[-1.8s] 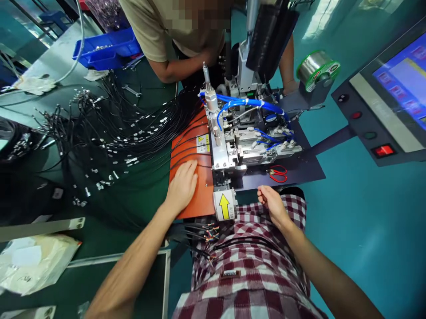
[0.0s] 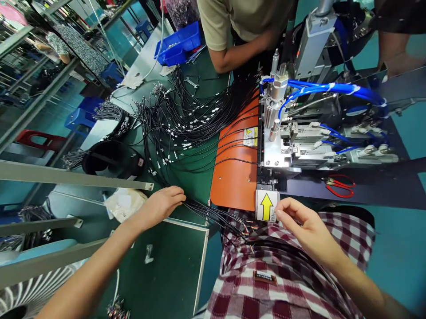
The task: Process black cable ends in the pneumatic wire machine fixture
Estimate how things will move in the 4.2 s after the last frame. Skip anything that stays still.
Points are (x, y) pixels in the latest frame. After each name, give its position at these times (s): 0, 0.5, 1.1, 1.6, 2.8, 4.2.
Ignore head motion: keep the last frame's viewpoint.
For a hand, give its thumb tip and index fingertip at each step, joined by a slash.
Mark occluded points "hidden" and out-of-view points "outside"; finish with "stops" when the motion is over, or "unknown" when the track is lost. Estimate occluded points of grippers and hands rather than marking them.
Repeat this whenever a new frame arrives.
black cable: (203, 209) (213, 195) (232, 192) (234, 192) (233, 194) (232, 195)
left hand: (179, 200)/(184, 202) (169, 191)/(176, 188) (268, 200)/(274, 198) (281, 193)/(274, 196) (279, 189)/(280, 188) (277, 189)/(275, 192)
right hand: (276, 210)/(276, 215) (250, 220)/(242, 200) (282, 198)/(281, 195) (292, 193)/(291, 194) (277, 192)/(279, 198) (278, 196)/(278, 198)

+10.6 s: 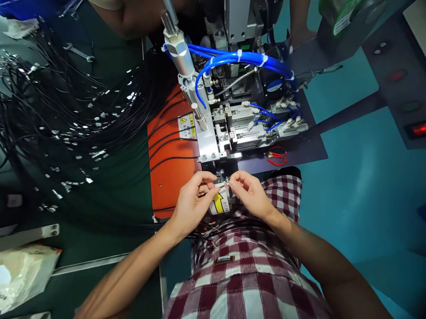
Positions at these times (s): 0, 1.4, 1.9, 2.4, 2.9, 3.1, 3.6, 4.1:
black cable: (169, 207) (169, 192) stops
left hand: (219, 187)/(219, 184) (209, 180)/(219, 172) (209, 181)/(220, 172) (210, 184)/(220, 172) stops
right hand: (228, 180)/(231, 185) (225, 168)/(226, 172) (225, 168)/(227, 173) (226, 168)/(227, 174) (226, 168)/(227, 174) (226, 168)/(227, 174) (225, 169)/(227, 174) (226, 169)/(226, 170)

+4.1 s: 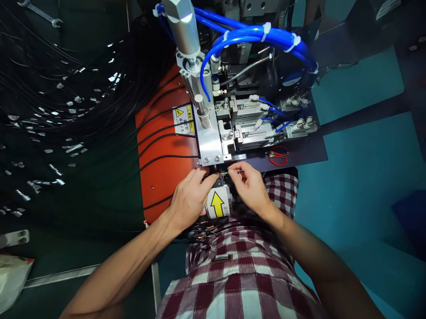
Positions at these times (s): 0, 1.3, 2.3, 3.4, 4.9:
black cable: (165, 198) (162, 200) (163, 200) (163, 199) (165, 160)
left hand: (207, 185)/(218, 176) (210, 183)/(218, 175) (210, 184)/(218, 176) (213, 185)/(220, 174) (188, 182)/(183, 159)
right hand: (229, 171)/(228, 172) (225, 171)/(223, 171) (225, 177)/(226, 183) (225, 167)/(227, 174) (256, 175)/(249, 177)

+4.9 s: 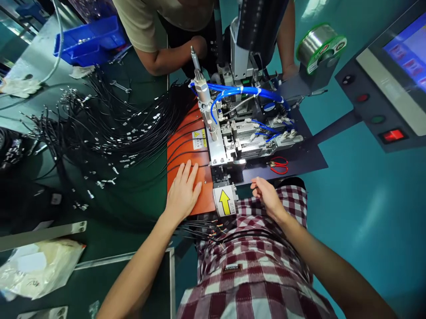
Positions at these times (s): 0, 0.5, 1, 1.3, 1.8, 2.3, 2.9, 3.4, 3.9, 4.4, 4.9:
black cable: hidden hidden (176, 221) (178, 205) (181, 211) (181, 202) (181, 201) (180, 202) (180, 204) (179, 205) (175, 210)
left hand: (201, 185)/(198, 167) (183, 228)/(194, 220) (160, 230)/(170, 219) (168, 226)/(176, 220) (177, 213)/(184, 207) (223, 194)/(226, 195) (225, 191)/(223, 195) (224, 191)/(220, 195) (223, 185)/(224, 189) (219, 198)/(220, 199) (212, 195)/(212, 195)
right hand: (255, 177)/(250, 182) (261, 190)/(260, 195) (246, 202)/(247, 208) (221, 222)/(215, 202) (221, 218)/(219, 205) (227, 192)/(228, 192) (234, 186)/(234, 187) (225, 190)/(227, 191) (224, 191)/(227, 196) (233, 191)/(229, 189) (219, 190)/(218, 195)

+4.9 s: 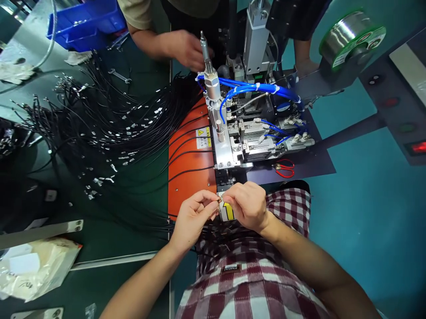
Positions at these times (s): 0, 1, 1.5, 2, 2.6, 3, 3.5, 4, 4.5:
black cable: (178, 217) (182, 215) (182, 219) (185, 214) stops
left hand: (218, 202)/(218, 201) (229, 202)/(222, 201) (229, 193)/(229, 196) (231, 193)/(232, 194) (230, 191)/(229, 196) stops
right hand: (226, 197)/(224, 201) (232, 201)/(236, 202) (230, 201)/(232, 205) (232, 197)/(233, 201) (235, 191)/(233, 192) (232, 195)/(233, 194) (231, 197)/(232, 200) (229, 199)/(229, 202) (231, 195)/(231, 198)

